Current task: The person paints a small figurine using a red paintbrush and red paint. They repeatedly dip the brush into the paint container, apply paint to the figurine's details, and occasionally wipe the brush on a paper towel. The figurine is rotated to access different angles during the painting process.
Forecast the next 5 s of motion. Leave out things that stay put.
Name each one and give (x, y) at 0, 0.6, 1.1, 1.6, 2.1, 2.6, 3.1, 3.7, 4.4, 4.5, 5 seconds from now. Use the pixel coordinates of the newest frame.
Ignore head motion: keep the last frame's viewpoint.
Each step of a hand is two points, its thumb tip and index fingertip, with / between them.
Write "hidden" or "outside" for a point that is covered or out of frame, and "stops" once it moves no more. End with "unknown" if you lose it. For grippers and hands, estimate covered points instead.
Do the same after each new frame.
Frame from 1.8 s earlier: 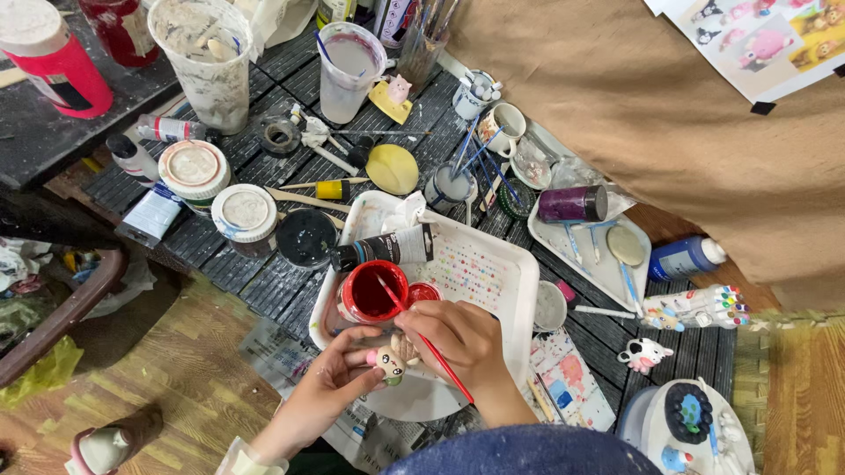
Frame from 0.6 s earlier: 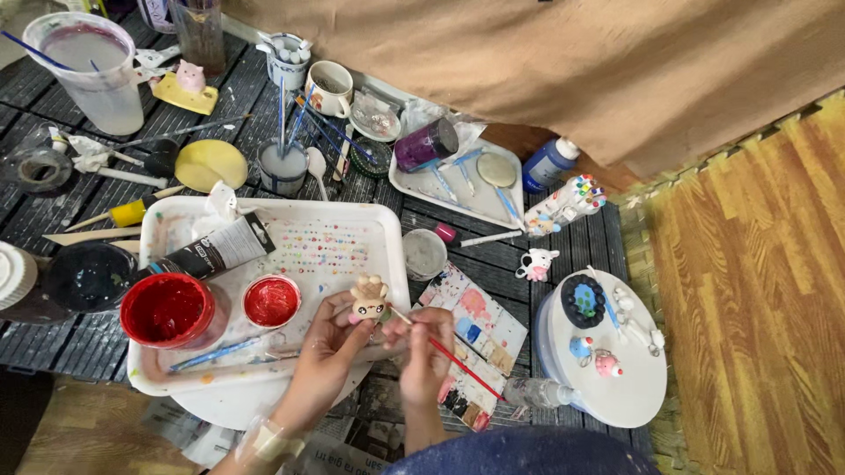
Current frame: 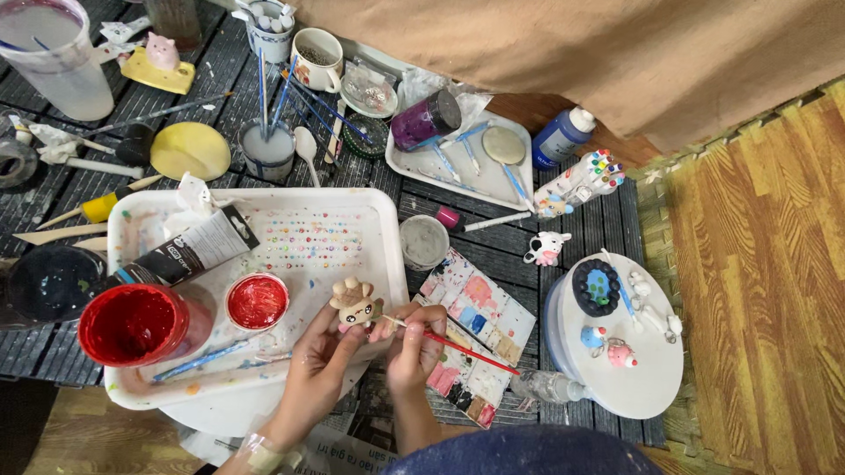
small beige and pink figurine: (354, 306) (301, 397) outside (58, 192) (98, 183) (131, 172) (125, 180) (127, 185) (135, 201) (134, 200) (142, 201)
red paintbrush: (456, 347) (439, 324) (249, 228) (249, 223) (226, 217) (242, 214) (240, 216) (223, 220) stops
crumpled white paper towel: (191, 199) (191, 199) (206, 218) (176, 202) (165, 218) (174, 215) (175, 218) (170, 222) (170, 226) stops
left hand: (360, 332)/(357, 293) (291, 431)/(300, 385) outside (58, 208)/(75, 176) (100, 201)/(115, 175) (131, 191)/(139, 158) (130, 202)/(135, 168) (132, 208)/(133, 172) (136, 219)/(140, 189) (136, 219)/(137, 187) (144, 224)/(144, 196)
right hand: (415, 324)/(411, 323) (398, 277)/(381, 271) (205, 210)/(229, 190) (225, 178)/(238, 170) (175, 207)/(203, 184) (183, 184)/(215, 176) (184, 205)/(216, 184) (166, 213)/(200, 194) (170, 206)/(204, 193) stops

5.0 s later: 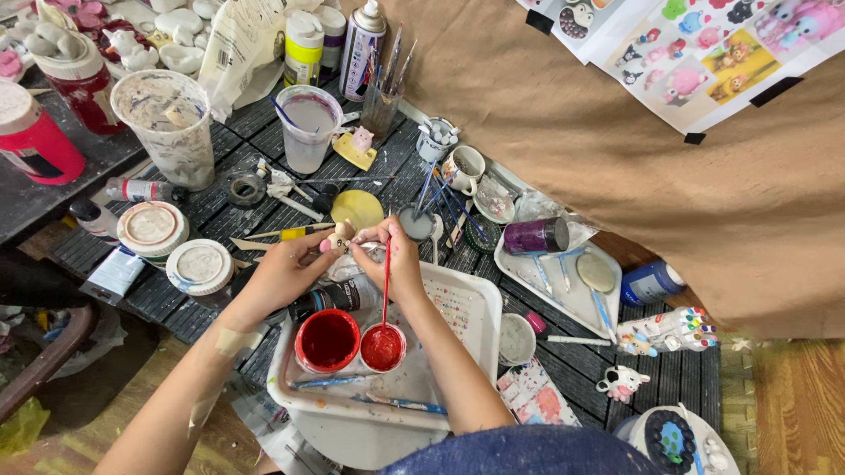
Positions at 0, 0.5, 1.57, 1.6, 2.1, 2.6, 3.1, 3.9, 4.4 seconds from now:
small beige and pink figurine: (338, 239) (338, 239) (337, 239) (337, 239) (334, 241) (338, 237) (334, 235) (318, 225) (317, 220)
red paintbrush: (387, 270) (386, 271) (383, 268) (383, 268) (382, 272) (387, 266) (404, 264) (385, 263) (373, 220)
crumpled white paper towel: (351, 264) (351, 263) (351, 262) (351, 262) (354, 261) (355, 259) (352, 257) (356, 236) (354, 213)
left hand: (336, 256)/(338, 234) (335, 258)/(334, 234) (335, 256)/(336, 232) (335, 255)/(336, 232) (334, 255)/(334, 230) (337, 254)/(338, 234) (327, 251)/(332, 229) (314, 238)/(324, 220) (311, 234)/(321, 214)
right hand: (352, 247)/(381, 243) (351, 247)/(380, 243) (348, 246)/(377, 243) (348, 246)/(377, 243) (346, 247)/(375, 243) (351, 243)/(377, 239) (363, 240)/(389, 237) (373, 229)/(390, 225) (360, 207)/(373, 187)

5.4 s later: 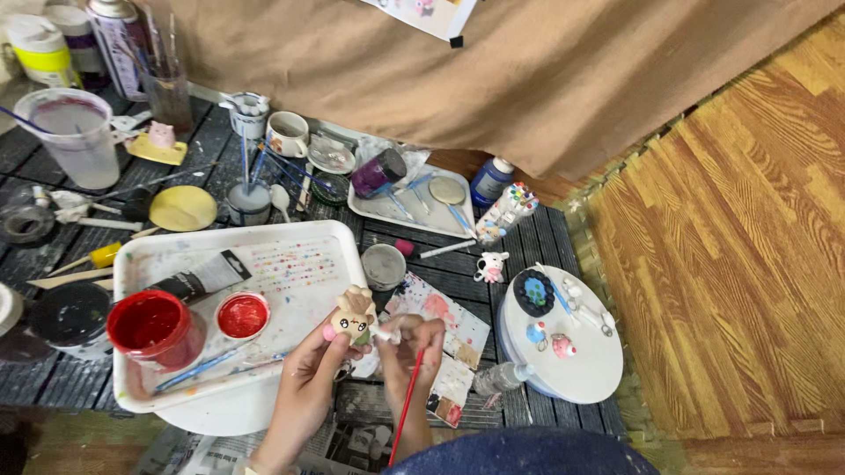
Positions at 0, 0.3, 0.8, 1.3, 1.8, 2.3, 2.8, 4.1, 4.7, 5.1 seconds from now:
small beige and pink figurine: (353, 318) (349, 320) (360, 331) (345, 329) (347, 341) (349, 342) (350, 342) (351, 340) (296, 333) (277, 336)
red paintbrush: (409, 392) (424, 392) (411, 385) (421, 393) (398, 399) (398, 395) (399, 395) (405, 393) (417, 362) (341, 389)
crumpled white paper towel: (383, 336) (374, 354) (376, 356) (395, 342) (382, 348) (382, 348) (384, 349) (384, 348) (360, 347) (305, 362)
left hand: (343, 338)/(352, 309) (340, 338)/(350, 311) (345, 343)/(359, 326) (337, 350)/(348, 329) (348, 358)/(350, 354) (351, 358)/(349, 350) (352, 360)/(350, 350) (353, 361)/(352, 341) (300, 351)/(309, 344) (286, 357)/(286, 340)
right hand: (378, 334)/(411, 335) (385, 353)/(409, 348) (372, 345)/(388, 335) (389, 348)/(421, 359) (366, 347)/(398, 365) (366, 346)/(395, 362) (369, 346)/(397, 360) (371, 343)/(397, 354) (379, 312)/(400, 320) (325, 334)/(352, 340)

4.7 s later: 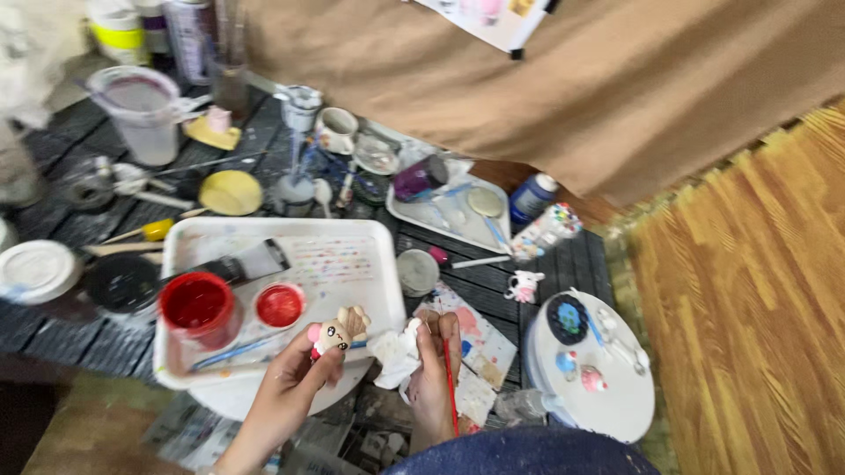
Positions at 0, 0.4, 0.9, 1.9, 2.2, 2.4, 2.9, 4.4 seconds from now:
small beige and pink figurine: (335, 332) (318, 333) (337, 340) stops
red paintbrush: (450, 379) (372, 394) (379, 399) (396, 394) (403, 395) (408, 389) (413, 384) (393, 401)
crumpled white paper towel: (395, 355) (338, 364) (372, 352) (384, 357) (388, 357) (387, 356) (371, 363) (380, 359)
left hand: (338, 351)/(346, 345) (324, 355)/(325, 338) (340, 362)/(345, 341) (345, 369)/(341, 334) (345, 370)/(343, 335) (344, 368)/(343, 334) (341, 363)/(338, 328) (350, 363)/(342, 318)
right hand: (417, 323)/(436, 334) (363, 337)/(389, 347) (355, 358)/(389, 356) (363, 344)/(397, 359) (365, 345)/(400, 356) (371, 344)/(404, 354) (390, 324)/(409, 339) (362, 341)/(397, 356)

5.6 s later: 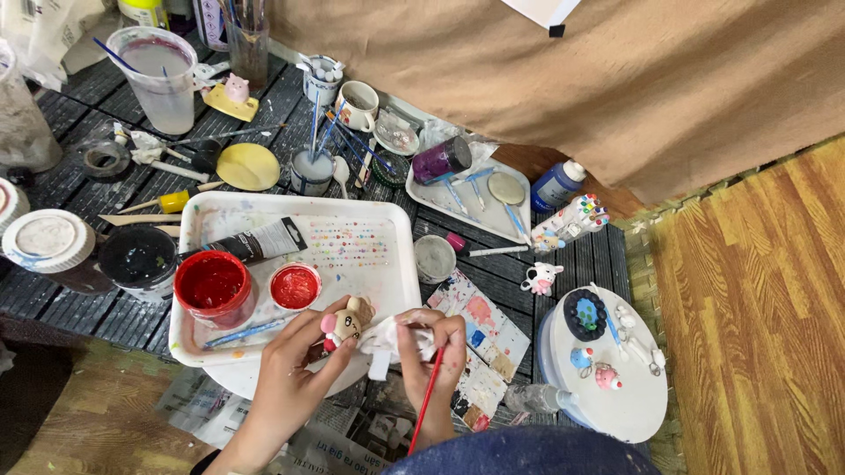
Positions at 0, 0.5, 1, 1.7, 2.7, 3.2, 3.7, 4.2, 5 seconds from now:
small beige and pink figurine: (345, 323) (311, 321) (239, 314) (138, 306) (391, 299) (366, 298) (287, 356) (279, 364) (278, 369)
red paintbrush: (430, 387) (426, 304) (435, 242) (410, 152) (506, 388) (460, 328) (432, 294) (374, 250) (265, 327)
crumpled white paper towel: (389, 340) (421, 262) (405, 220) (380, 159) (384, 192) stops
left hand: (351, 344)/(347, 303) (310, 339)/(323, 309) (243, 340)/(242, 296) (121, 323)/(127, 281) (386, 314)/(389, 294) (362, 316)/(358, 290) (278, 369)/(284, 343) (272, 378)/(278, 349) (275, 380)/(281, 357)
right hand: (406, 326)/(429, 339) (424, 257)/(440, 274) (417, 201)/(435, 210) (409, 136)/(426, 138) (483, 322)/(471, 318) (430, 313)/(427, 315) (390, 288)/(388, 297) (326, 255)/(331, 255) (229, 319)/(240, 312)

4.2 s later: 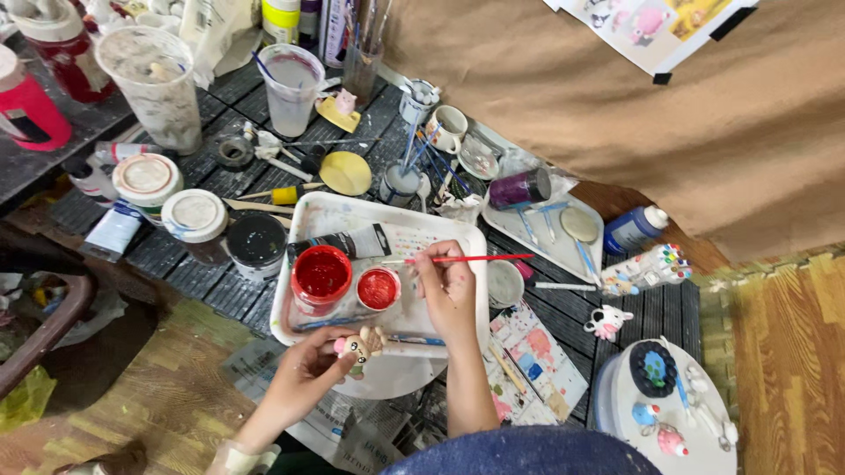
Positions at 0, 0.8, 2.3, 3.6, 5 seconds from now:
small beige and pink figurine: (358, 348) (356, 353) (363, 353) (363, 354) (317, 348)
red paintbrush: (465, 259) (369, 312) (447, 292) (442, 291) (360, 306)
left hand: (351, 360)/(357, 335) (353, 363)/(360, 342) (358, 368)/(359, 342) (359, 368)/(362, 343) (314, 360)/(317, 333)
right hand: (420, 255)/(424, 257) (339, 299)/(352, 294) (429, 280)/(429, 285) (423, 280)/(432, 291) (339, 298)/(352, 294)

